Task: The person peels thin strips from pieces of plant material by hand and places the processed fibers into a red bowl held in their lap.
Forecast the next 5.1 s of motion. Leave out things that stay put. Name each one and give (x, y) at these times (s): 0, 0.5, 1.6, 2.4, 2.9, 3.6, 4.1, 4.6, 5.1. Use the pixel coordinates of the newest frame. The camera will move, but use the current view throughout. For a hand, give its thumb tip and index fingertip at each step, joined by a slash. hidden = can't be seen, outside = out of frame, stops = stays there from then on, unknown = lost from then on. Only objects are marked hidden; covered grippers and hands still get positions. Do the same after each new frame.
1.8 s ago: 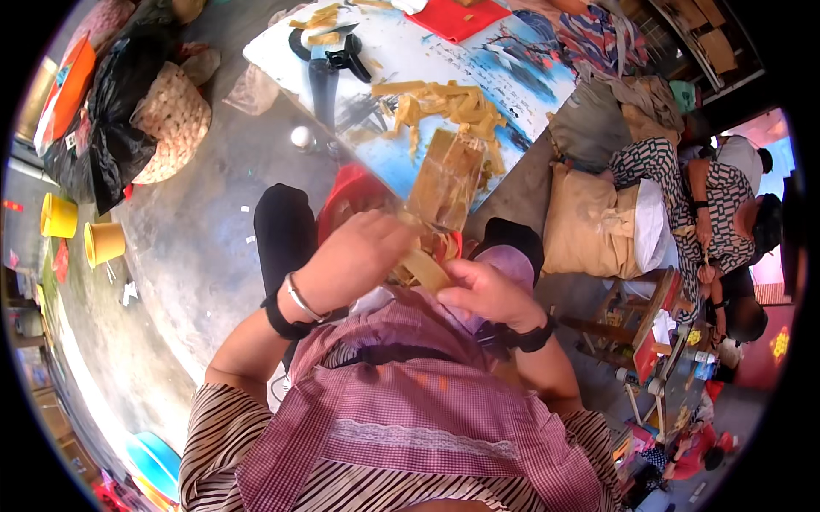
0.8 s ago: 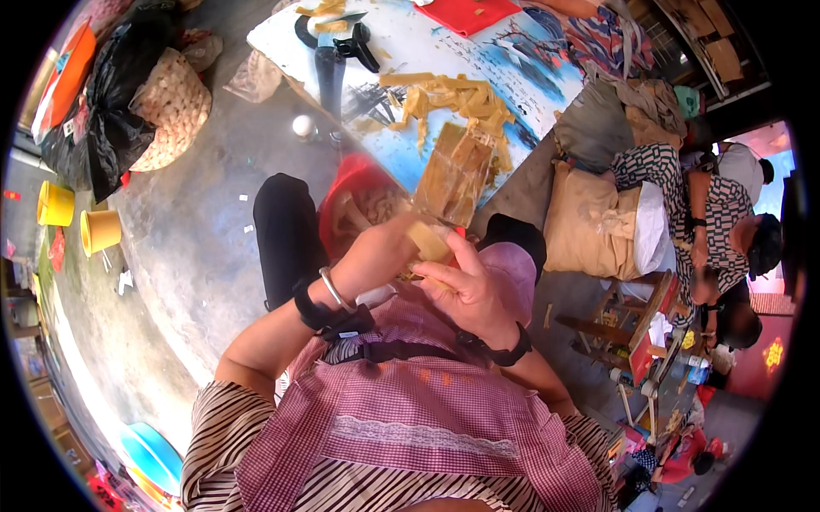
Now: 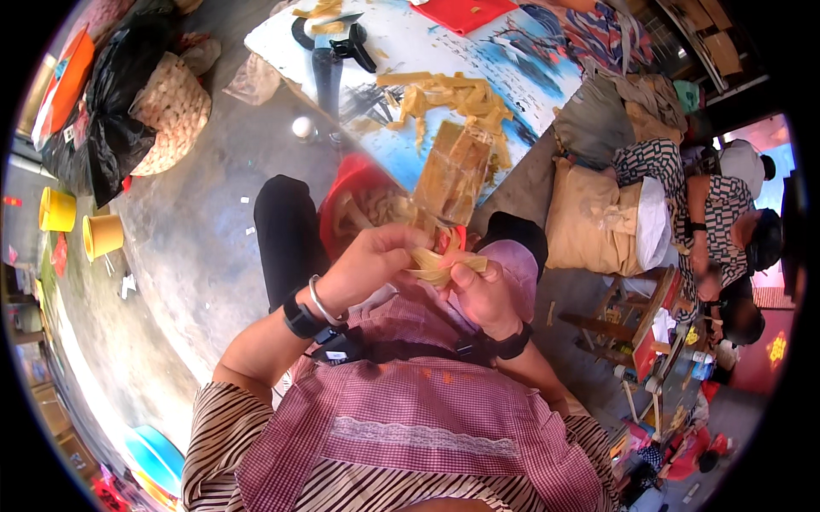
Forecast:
thin tan strip: (442, 265) (439, 262) (428, 255) (450, 263) (431, 279) (439, 274) (470, 234) hidden hidden
thin tan strip: hidden hidden hidden hidden hidden hidden (471, 180) (420, 258) (436, 273)
left hand: (412, 255)/(430, 243) (411, 257)/(435, 234) (421, 260)/(429, 244) (423, 253)/(420, 263) (418, 254)/(430, 270) (420, 262)/(412, 262) (403, 161)/(401, 161) (389, 232)/(407, 203) (408, 260)/(438, 214)
right hand: (458, 269)/(442, 264) (462, 281)/(446, 278) (429, 267)/(425, 259) (481, 264)/(475, 266) (456, 277)/(452, 283) (461, 277)/(455, 280) (495, 191)/(493, 201) (454, 269)/(441, 269) (457, 280)/(434, 268)

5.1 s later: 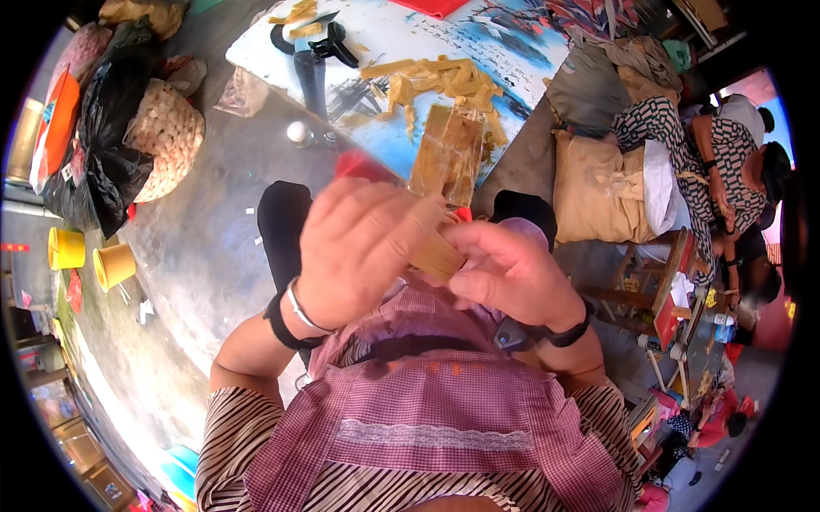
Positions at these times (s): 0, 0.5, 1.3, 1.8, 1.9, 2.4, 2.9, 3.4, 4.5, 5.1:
thin tan strip: (437, 257) (422, 244) (436, 241) (438, 257) (441, 247) (445, 261) (448, 260) (478, 221) hidden hidden
thin tan strip: hidden hidden hidden hidden hidden hidden hidden (478, 184) (439, 235) (450, 239)
left hand: (408, 248)/(431, 198) (422, 229)/(433, 218) (427, 243)/(431, 220) (428, 247)/(423, 244) (406, 233)/(402, 228) (421, 246)/(428, 254) (416, 247)/(409, 247) (401, 173)/(399, 168) (419, 218)/(427, 219) (434, 244)/(439, 224)
right hand: (459, 262)/(435, 253) (427, 265)/(420, 245) (446, 252)/(436, 244) (450, 257)/(437, 255) (475, 257)/(469, 260) (481, 263)/(473, 267) (478, 264)/(474, 271) (499, 192)/(491, 198) (450, 254)/(444, 213) (466, 238)/(450, 221)

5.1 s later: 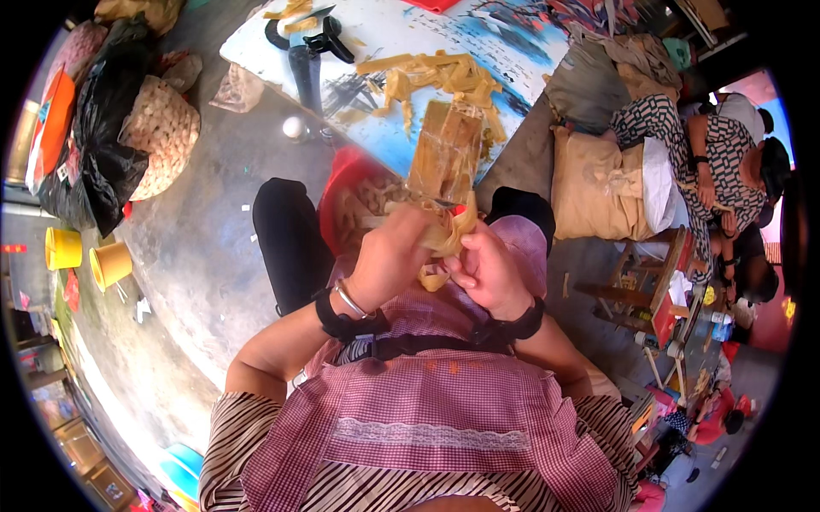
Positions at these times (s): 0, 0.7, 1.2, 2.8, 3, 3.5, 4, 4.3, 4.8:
thin tan strip: (447, 238) (437, 255) (444, 269) (440, 272) (444, 267) (475, 217) hidden hidden hidden
thin tan strip: hidden hidden hidden hidden hidden (468, 165) (442, 228) (434, 238) (437, 237)
left hand: (430, 243)/(436, 222) (429, 257)/(437, 237) (434, 253)/(431, 241) (430, 263)/(426, 265) (425, 258)/(418, 259) (401, 168)/(408, 156) (402, 225)/(413, 201) (404, 237)/(418, 214) (419, 226)/(431, 214)
right hand: (464, 237)/(447, 219) (444, 260)/(433, 238) (457, 277)/(438, 271) (463, 264)/(459, 263) (466, 264)/(461, 265) (495, 169)/(496, 174) (464, 250)/(453, 254) (451, 258)/(450, 247) (458, 249)/(445, 236)

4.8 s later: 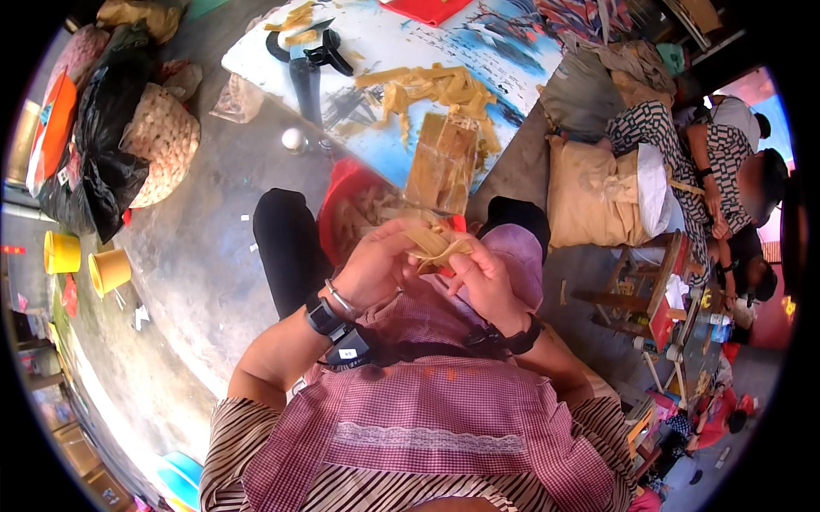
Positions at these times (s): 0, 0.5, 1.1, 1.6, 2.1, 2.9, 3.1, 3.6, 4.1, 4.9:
thin tan strip: (434, 246) (437, 259) (444, 268) (444, 259) (442, 269) (477, 222) (466, 232) hidden hidden hidden
thin tan strip: hidden hidden hidden hidden hidden (454, 183) (455, 173) (429, 263) (422, 239) (429, 247)
left hand: (416, 235)/(428, 224) (438, 265)/(436, 252) (435, 278)/(441, 255) (414, 258)/(411, 261) (414, 265)/(420, 256) (421, 183)/(422, 174) (403, 158)/(401, 150) (381, 225)/(396, 204) (392, 228)/(405, 202) (419, 244)/(422, 236)
right hand: (455, 257)/(443, 245) (448, 269)/(438, 255) (455, 263)/(437, 256) (477, 259)/(473, 266) (465, 259)/(462, 267) (489, 198)/(487, 195) (486, 183)/(488, 186) (449, 256)/(437, 262) (449, 267)/(436, 274) (438, 276)/(430, 266)

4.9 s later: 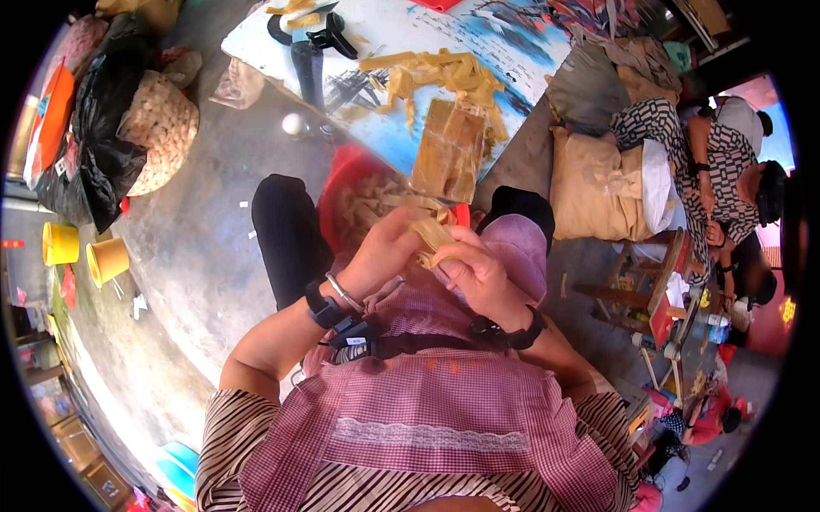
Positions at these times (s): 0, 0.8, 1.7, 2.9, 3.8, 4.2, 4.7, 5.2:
thin tan strip: (433, 237) (438, 249) (447, 261) (442, 285) (480, 235) hidden hidden hidden
thin tan strip: hidden hidden hidden hidden (483, 178) (428, 239) (435, 256) (454, 249)
left hand: (423, 234)/(426, 225) (430, 254)/(429, 238) (427, 257)/(420, 250) (442, 270)/(437, 273) (394, 183)/(402, 171) (398, 231)/(412, 207) (414, 232)/(430, 221) (424, 246)/(433, 229)
right hand: (442, 267)/(435, 256) (443, 264)/(438, 238) (475, 247)/(459, 247) (455, 267)/(450, 265) (498, 195)/(497, 202) (455, 260)/(442, 267) (437, 276)/(436, 233) (472, 248)/(453, 240)

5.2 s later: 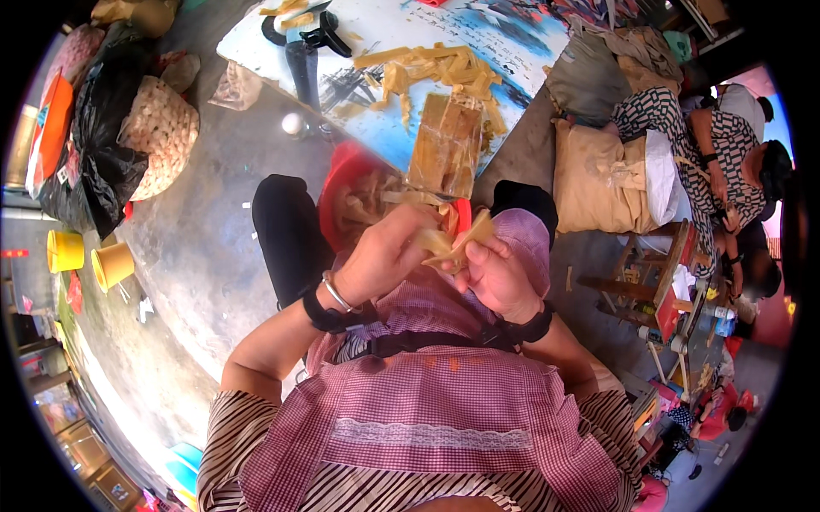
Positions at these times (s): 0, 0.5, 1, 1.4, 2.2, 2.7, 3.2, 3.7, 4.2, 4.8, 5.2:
thin tan strip: (452, 244) (441, 249) (445, 239) (450, 258) (442, 267) (475, 212) hidden hidden hidden hidden hidden
thin tan strip: hidden hidden hidden hidden hidden (458, 158) (431, 261) (428, 253) (439, 273) (440, 264) (445, 253)
left hand: (422, 242)/(431, 224) (431, 254)/(432, 239) (438, 258)/(437, 241) (419, 255)/(401, 253) (416, 257)/(412, 256) (390, 148)/(387, 145) (412, 250)/(433, 223) (416, 238)/(428, 231) (439, 259)/(445, 248) (433, 265)/(433, 246) (411, 240)/(410, 237)
right hand: (471, 243)/(452, 235) (445, 263)/(439, 252) (451, 247)/(430, 236) (486, 239)/(472, 238) (462, 263)/(458, 264) (491, 169)/(494, 180) (444, 255)/(429, 259) (434, 281)/(425, 252) (455, 251)/(434, 239) (453, 267)/(433, 258) (475, 247)/(464, 245)

